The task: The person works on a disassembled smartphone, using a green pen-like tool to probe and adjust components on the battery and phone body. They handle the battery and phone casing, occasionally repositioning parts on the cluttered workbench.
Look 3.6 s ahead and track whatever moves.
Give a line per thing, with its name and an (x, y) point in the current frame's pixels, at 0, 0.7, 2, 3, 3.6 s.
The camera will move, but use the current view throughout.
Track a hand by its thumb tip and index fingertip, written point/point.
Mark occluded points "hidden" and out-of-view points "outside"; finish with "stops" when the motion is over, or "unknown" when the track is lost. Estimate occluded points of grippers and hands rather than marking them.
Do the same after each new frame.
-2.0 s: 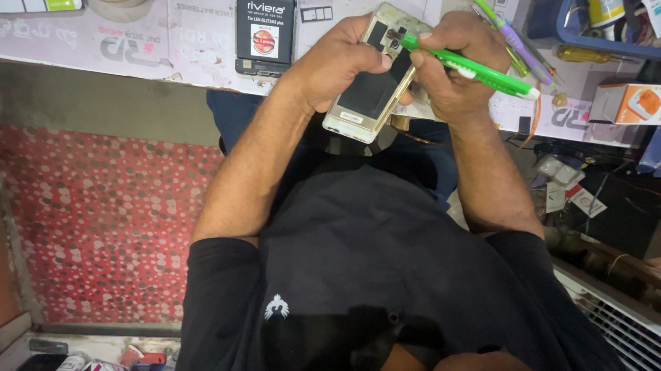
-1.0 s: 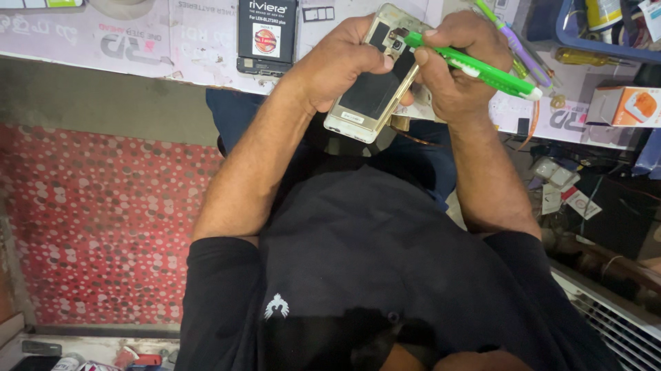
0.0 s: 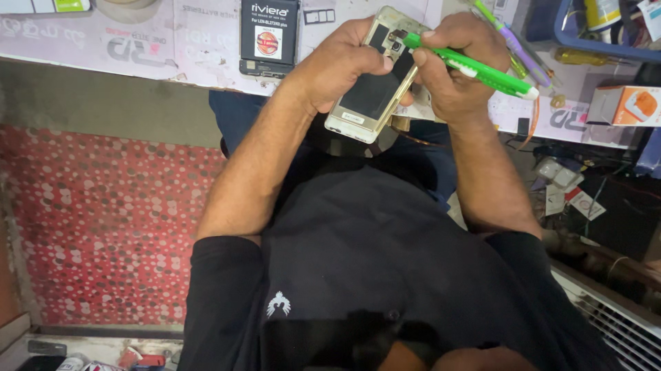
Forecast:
right hand: (413, 47)/(430, 38) (418, 47)/(434, 37) (415, 50)/(431, 42) (420, 47)/(434, 37) (424, 29)/(442, 19)

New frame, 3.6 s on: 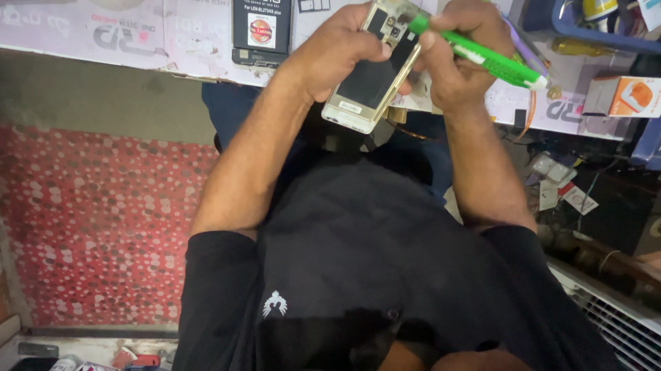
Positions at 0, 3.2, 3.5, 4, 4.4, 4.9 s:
green utility knife: (478, 54) (457, 82) (475, 91) (470, 106) (458, 98) (465, 97)
right hand: (422, 17)/(439, 7) (396, 39)/(426, 23) (419, 47)/(449, 39) (422, 69)/(449, 56) (409, 65)/(434, 48) (412, 74)/(445, 50)

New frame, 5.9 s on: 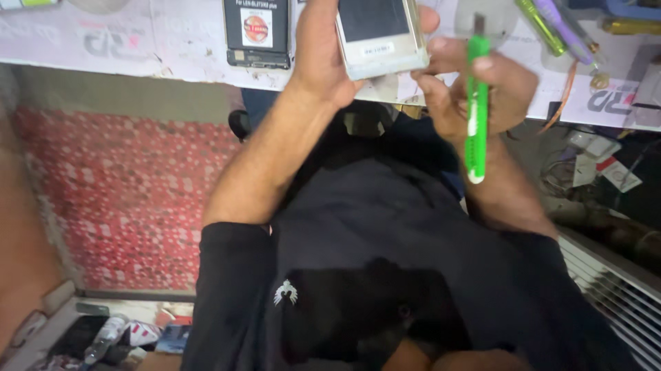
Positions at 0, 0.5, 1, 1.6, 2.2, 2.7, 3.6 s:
gold smartphone body: (378, 26) (382, 15) (381, 37) (355, 30) (355, 17) (403, 36) (382, 66)
green utility knife: (477, 103) (483, 105) (470, 96) (473, 114) (467, 108) (457, 105) (476, 84)
left hand: outside outside outside/(398, 5) (356, 38)/(387, 15) (355, 92)/outside (374, 129)/(396, 6) (363, 140)/(390, 21)
right hand: (432, 80)/(487, 58) (433, 71)/(489, 59) (424, 60)/(474, 48) (437, 83)/(457, 68) (440, 91)/(460, 79) (432, 87)/(445, 76) (445, 72)/(468, 61)

